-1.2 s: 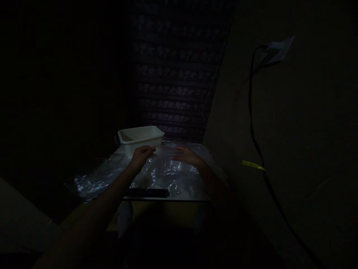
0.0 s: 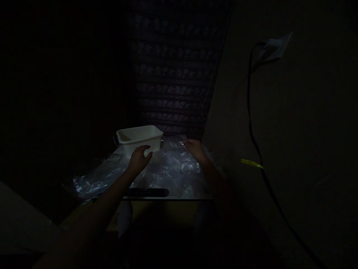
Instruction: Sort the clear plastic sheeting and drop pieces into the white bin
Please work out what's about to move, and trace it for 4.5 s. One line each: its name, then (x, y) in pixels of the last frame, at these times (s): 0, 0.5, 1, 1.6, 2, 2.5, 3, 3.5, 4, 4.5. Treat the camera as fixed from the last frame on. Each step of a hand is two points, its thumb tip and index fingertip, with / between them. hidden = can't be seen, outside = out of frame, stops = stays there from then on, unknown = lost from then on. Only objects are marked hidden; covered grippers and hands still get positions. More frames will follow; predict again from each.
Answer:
clear plastic sheet piece: (168, 157) (164, 154) (164, 154) (165, 156) (164, 156) (160, 163) (156, 167) (153, 169) (168, 168) (153, 170)
left hand: (152, 153)/(151, 147) (160, 149)/(159, 144) (154, 144)/(153, 146) (154, 145)/(153, 146) (154, 146)/(154, 147) (149, 141)/(160, 148) (154, 146)/(153, 149) (135, 150)/(134, 152) (145, 167)/(143, 169) (137, 179)/(136, 182)
right hand: (184, 143)/(182, 146) (177, 139)/(174, 142) (177, 150)/(178, 153) (178, 145)/(177, 146) (174, 151)/(174, 151) (174, 153)/(176, 155) (169, 160)/(171, 162) (178, 158)/(178, 159) (177, 141)/(177, 143) (166, 144)/(166, 139)

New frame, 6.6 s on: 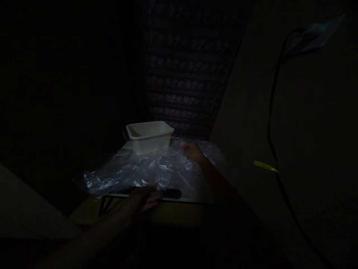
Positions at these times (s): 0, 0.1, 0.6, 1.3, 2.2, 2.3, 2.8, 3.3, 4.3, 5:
left hand: (153, 189)/(156, 188) (155, 192)/(158, 190) (157, 189)/(160, 195) (156, 194)/(159, 198) (156, 195)/(155, 203) (156, 193)/(155, 199) (161, 198)/(162, 197) (157, 186)/(151, 196) (171, 164)/(171, 158) (161, 160)/(163, 157)
right hand: (184, 151)/(181, 151) (187, 153)/(184, 154) (186, 160)/(185, 158) (184, 156)/(183, 156) unknown

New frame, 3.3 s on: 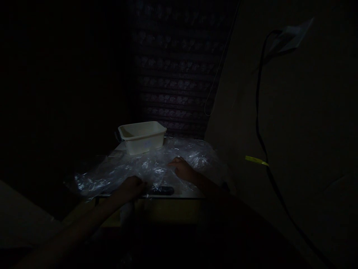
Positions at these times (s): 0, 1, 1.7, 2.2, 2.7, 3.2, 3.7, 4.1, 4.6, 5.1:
clear plastic sheet piece: (159, 174) (162, 174) (161, 174) (162, 175) (165, 176) (164, 176) (165, 176) (165, 179) (165, 179) (166, 173)
left hand: (149, 184)/(144, 194) (164, 162)/(164, 157) (154, 160)/(156, 157) (138, 187)/(150, 174) (149, 198)/(161, 188) (147, 196)/(160, 189) (150, 188)/(158, 180) (149, 185)/(153, 183) (150, 184)/(154, 181) (153, 177)/(153, 179)
right hand: (177, 170)/(167, 167) (176, 169)/(166, 165) (174, 169)/(163, 165) (186, 173)/(177, 168) (186, 194)/(177, 176) (183, 198)/(176, 175) (178, 183)/(175, 177) (178, 179)/(176, 179) (180, 179)/(176, 179) (180, 175)/(178, 178)

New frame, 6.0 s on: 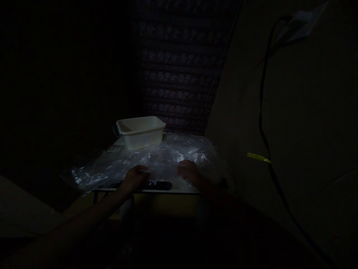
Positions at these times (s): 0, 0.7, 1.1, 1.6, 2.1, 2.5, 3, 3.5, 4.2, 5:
left hand: (150, 174)/(147, 169) (146, 169)/(143, 166) (148, 177)/(145, 170) (146, 174)/(141, 168) (148, 177)/(142, 168) (148, 182)/(141, 172) (148, 186)/(141, 174) (145, 185)/(140, 174) (146, 186)/(140, 175) (157, 172)/(159, 170)
right hand: (178, 168)/(178, 165) (179, 171)/(177, 167) (176, 178)/(176, 170) (176, 178)/(178, 170) (175, 177)/(177, 169) (177, 175)/(178, 169) (177, 175)/(178, 169) (178, 175)/(178, 168) (179, 175)/(178, 169) (166, 176)/(164, 170)

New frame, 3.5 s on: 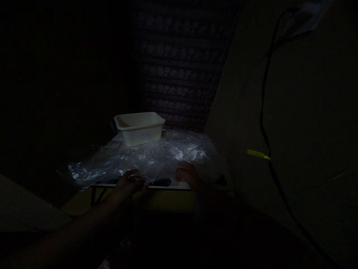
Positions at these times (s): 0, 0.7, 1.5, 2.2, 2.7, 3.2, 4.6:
clear plastic sheet piece: (159, 167) (159, 167) (159, 164) (165, 152) (168, 156) stops
left hand: (143, 181)/(138, 171) (144, 183)/(138, 171) (155, 168)/(157, 166) (146, 138)/(163, 148) (158, 154)/(160, 152) (156, 153)/(156, 152) (157, 156)/(151, 142)
right hand: (177, 171)/(177, 165) (178, 171)/(177, 165) (165, 173)/(163, 166) (178, 145)/(177, 145) (177, 151)/(179, 151) (179, 150)/(180, 151) (181, 141)/(179, 148)

